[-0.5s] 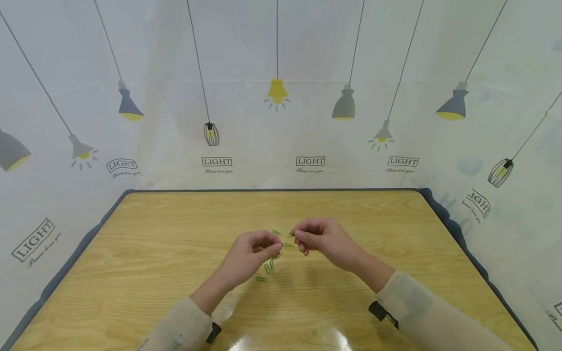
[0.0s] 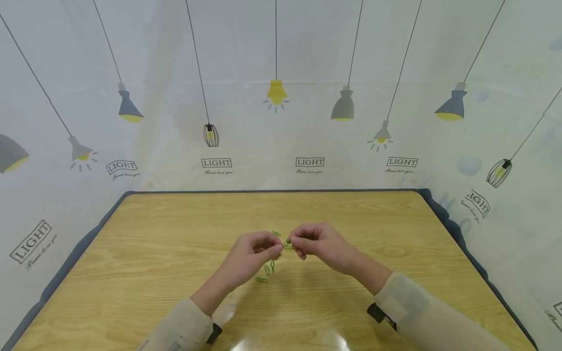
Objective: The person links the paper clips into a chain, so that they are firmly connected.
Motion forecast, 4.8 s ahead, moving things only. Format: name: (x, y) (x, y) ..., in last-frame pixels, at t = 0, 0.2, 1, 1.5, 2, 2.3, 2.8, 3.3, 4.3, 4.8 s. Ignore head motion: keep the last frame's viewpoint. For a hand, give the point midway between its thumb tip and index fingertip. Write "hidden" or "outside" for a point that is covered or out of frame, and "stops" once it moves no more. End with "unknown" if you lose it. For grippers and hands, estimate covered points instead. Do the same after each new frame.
green paper clip chain: (272, 263) (272, 264) (271, 266) (267, 265) (276, 265) (266, 266) (261, 265) (257, 266) (242, 268) (248, 269)
green paper clip: (288, 244) (287, 245) (286, 245) (290, 244) (286, 243) (283, 245) (275, 242) (272, 244) (252, 244) (258, 245)
left hand: (284, 244) (283, 245) (282, 246) (281, 248) (285, 245) (280, 244) (272, 243) (268, 244) (250, 246) (257, 246)
right hand: (291, 238) (290, 241) (288, 240) (292, 240) (288, 240) (286, 241) (285, 240) (284, 233) (280, 255) (283, 259)

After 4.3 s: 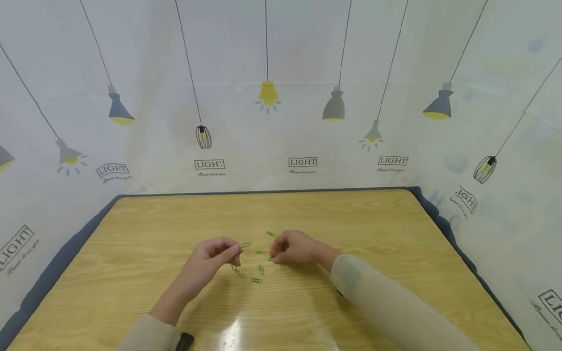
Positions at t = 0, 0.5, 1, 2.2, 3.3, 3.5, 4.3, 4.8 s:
green paper clip chain: (236, 269) (242, 270) (246, 271) (244, 275) (243, 275) (247, 275) (240, 277) (236, 282)
green paper clip: (246, 245) (252, 246) (255, 246) (260, 252) (257, 255) (258, 254) (257, 256) hidden
green paper clip: (272, 258) (274, 261) (286, 242) (264, 244) (260, 257) (261, 256) (262, 258) (262, 248)
left hand: (244, 247) (251, 247) (253, 247) (257, 253) (257, 254) stops
right hand: (275, 255) (278, 259) (284, 239) (268, 240) (264, 249) (264, 247) (264, 252) (266, 242)

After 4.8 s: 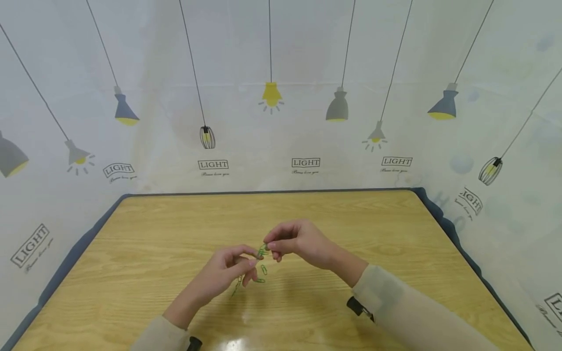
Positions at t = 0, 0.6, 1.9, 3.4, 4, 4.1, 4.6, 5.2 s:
green paper clip chain: (239, 282) (248, 266) (240, 271) (229, 270) (231, 269) (236, 266) (236, 266) (243, 271)
green paper clip: (264, 248) (260, 251) (258, 251) (252, 246) (249, 243) (248, 242) (250, 242) (256, 248)
left hand: (262, 257) (260, 249) (254, 251) (249, 245) (246, 244) (246, 244) (248, 244) (253, 248)
right hand: (268, 242) (266, 247) (275, 233) (276, 237) (280, 232) (281, 234) (267, 239) (276, 226)

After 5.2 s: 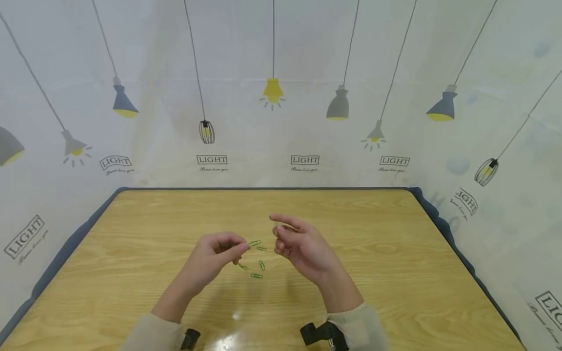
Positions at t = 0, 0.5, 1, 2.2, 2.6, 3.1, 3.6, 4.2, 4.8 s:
green paper clip chain: (241, 265) (244, 266) (245, 269) (248, 272) (239, 271) (237, 271) (234, 274) (232, 275) (229, 276)
green paper clip: (275, 228) (269, 234) (260, 243) (261, 238) (256, 240) (250, 241) (245, 246) (240, 248) (238, 249)
left hand: (251, 243) (253, 243) (256, 246) (257, 248) (254, 241) (247, 242) (243, 246) (239, 247) (236, 248)
right hand: (275, 221) (272, 228) (261, 235) (265, 230) (263, 234) (261, 237) (266, 230) (262, 242) (263, 245)

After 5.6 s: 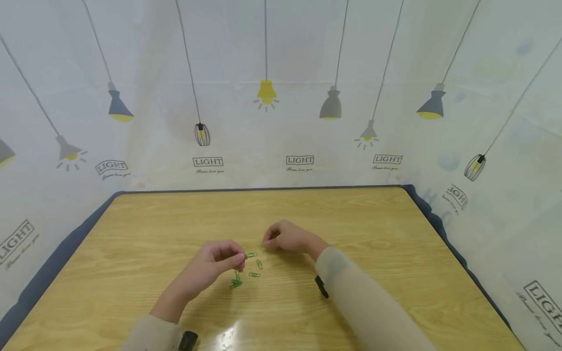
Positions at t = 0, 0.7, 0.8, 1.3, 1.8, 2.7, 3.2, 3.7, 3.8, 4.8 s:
green paper clip: (264, 245) (264, 236) (260, 237) (249, 250) (251, 251) (248, 253) (248, 254) (248, 253) (248, 253) (242, 253)
right hand: (267, 242) (266, 234) (262, 235) (253, 244) (254, 246) (251, 247) (252, 246) (253, 245) (252, 244) (259, 252)

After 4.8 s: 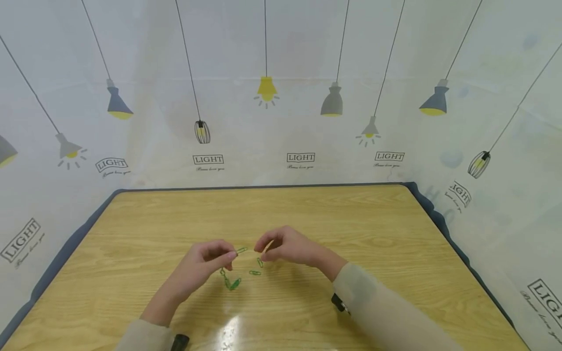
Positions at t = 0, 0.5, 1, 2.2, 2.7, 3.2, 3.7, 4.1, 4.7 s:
green paper clip: (241, 251) (228, 246) (226, 245) (235, 250) (241, 249) (240, 251) (240, 253) (238, 251) hidden
green paper clip: (260, 262) (260, 262) (260, 261) (268, 237) (248, 240) (243, 247) stops
left hand: (240, 251) (230, 246) (226, 247) (235, 251) (239, 249) stops
right hand: (260, 250) (261, 255) (261, 258) (269, 234) (251, 235) (245, 240) stops

